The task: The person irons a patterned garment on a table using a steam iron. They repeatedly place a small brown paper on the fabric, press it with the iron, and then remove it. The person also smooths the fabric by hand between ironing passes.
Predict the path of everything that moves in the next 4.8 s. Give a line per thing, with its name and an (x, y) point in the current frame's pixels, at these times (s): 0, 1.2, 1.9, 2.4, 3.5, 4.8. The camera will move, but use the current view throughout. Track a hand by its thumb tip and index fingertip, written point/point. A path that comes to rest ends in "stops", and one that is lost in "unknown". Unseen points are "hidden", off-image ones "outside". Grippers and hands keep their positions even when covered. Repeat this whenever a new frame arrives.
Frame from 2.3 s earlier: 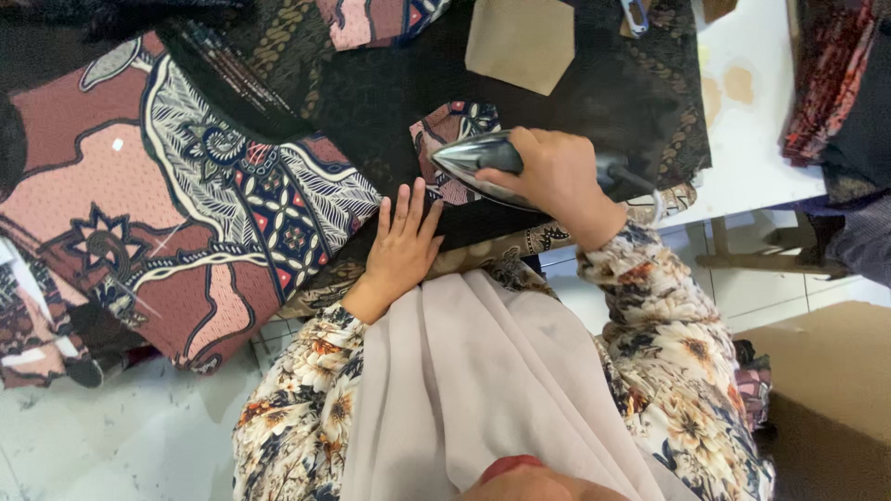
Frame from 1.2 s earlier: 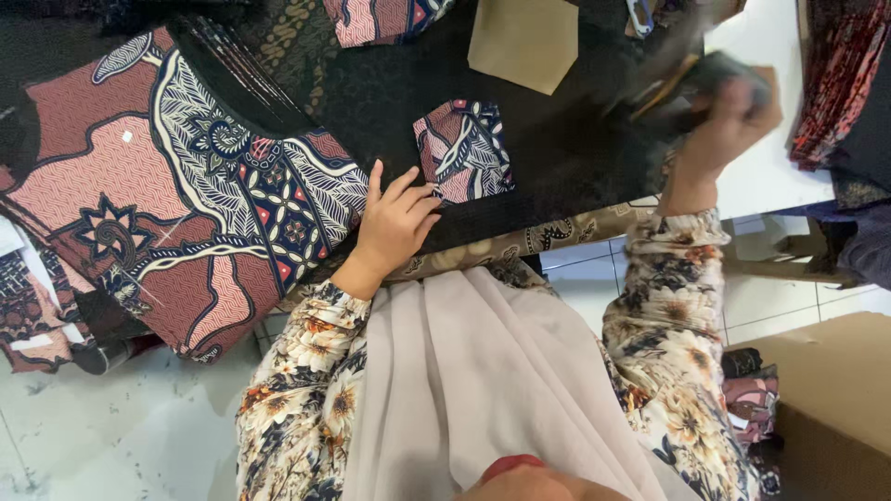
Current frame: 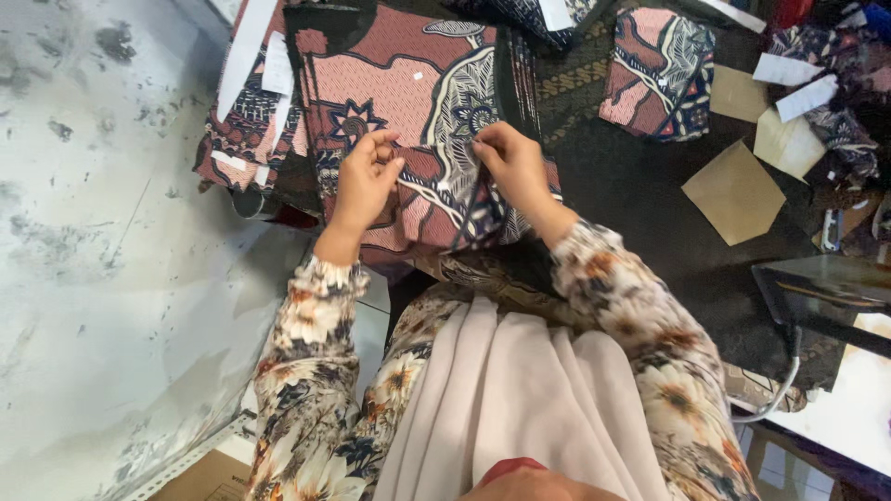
left hand: (402, 160)/(398, 136) (399, 162)/(389, 135) (400, 157)/(394, 137) (401, 161)/(408, 156) (400, 162)/(408, 157) (460, 227)/(456, 172)
right hand: (477, 149)/(479, 144) (465, 150)/(468, 147) (468, 147)/(470, 143) (467, 149)/(469, 145) (472, 224)/(461, 209) (487, 234)/(475, 195)

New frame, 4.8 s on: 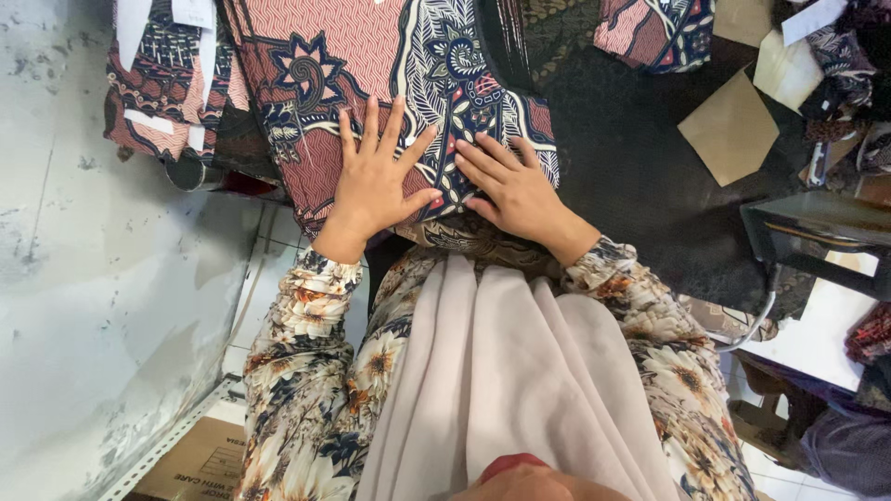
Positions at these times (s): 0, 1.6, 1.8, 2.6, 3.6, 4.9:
steam iron: (819, 237) (834, 251) (867, 208) (415, 77) (446, 156) (778, 111)
left hand: (441, 195)/(435, 127) (263, 152)/(250, 136) (255, 115)/(237, 102) (258, 62)/(236, 36) (256, 63)/(231, 36) (257, 75)/(235, 48)
right hand: (473, 202)/(460, 158) (881, 272)/outside (887, 199)/outside (388, 106)/(423, 69) (423, 211)/(448, 176) (816, 170)/(804, 163)

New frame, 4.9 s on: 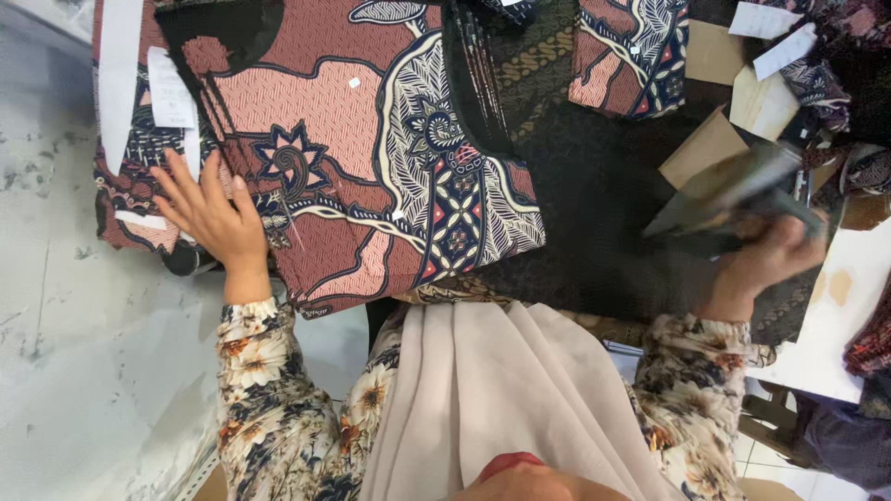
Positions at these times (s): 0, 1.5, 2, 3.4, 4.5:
steam iron: (738, 198) (748, 237) (746, 228) (851, 310) (844, 328)
flat batik pocket piece: (629, 53) (629, 53) (629, 53) (629, 53) (637, 71)
left hand: (237, 177)/(213, 153) (424, 195)/(431, 164) (323, 174)/(315, 158) (404, 223)/(397, 196) (626, 91)/(620, 86)
right hand: (794, 217)/(783, 205) (816, 289)/(803, 231) (821, 281)/(812, 225) outside outside

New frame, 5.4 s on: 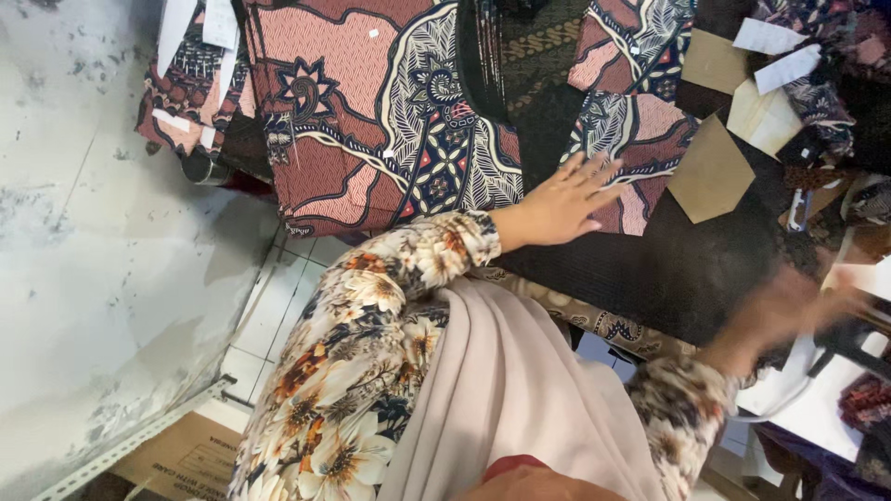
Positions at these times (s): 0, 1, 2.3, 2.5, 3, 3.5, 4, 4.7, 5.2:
flat batik pocket piece: (626, 160) (623, 173) (602, 173) stops
brown paper pocket template: (710, 170) (720, 177) (584, 193) (585, 192) (584, 193) (581, 193) (590, 194) (592, 194) (579, 192)
left hand: (597, 233)/(615, 192) (597, 228)/(609, 168) (570, 224)/(590, 182) (572, 223)/(591, 182) (570, 222)/(590, 181) (565, 226)/(585, 180) stops
right hand: (750, 257)/(798, 241) (695, 235)/(710, 210) (588, 235)/(622, 207) (587, 236)/(620, 208) (591, 236)/(620, 211) (594, 234)/(617, 210) stops

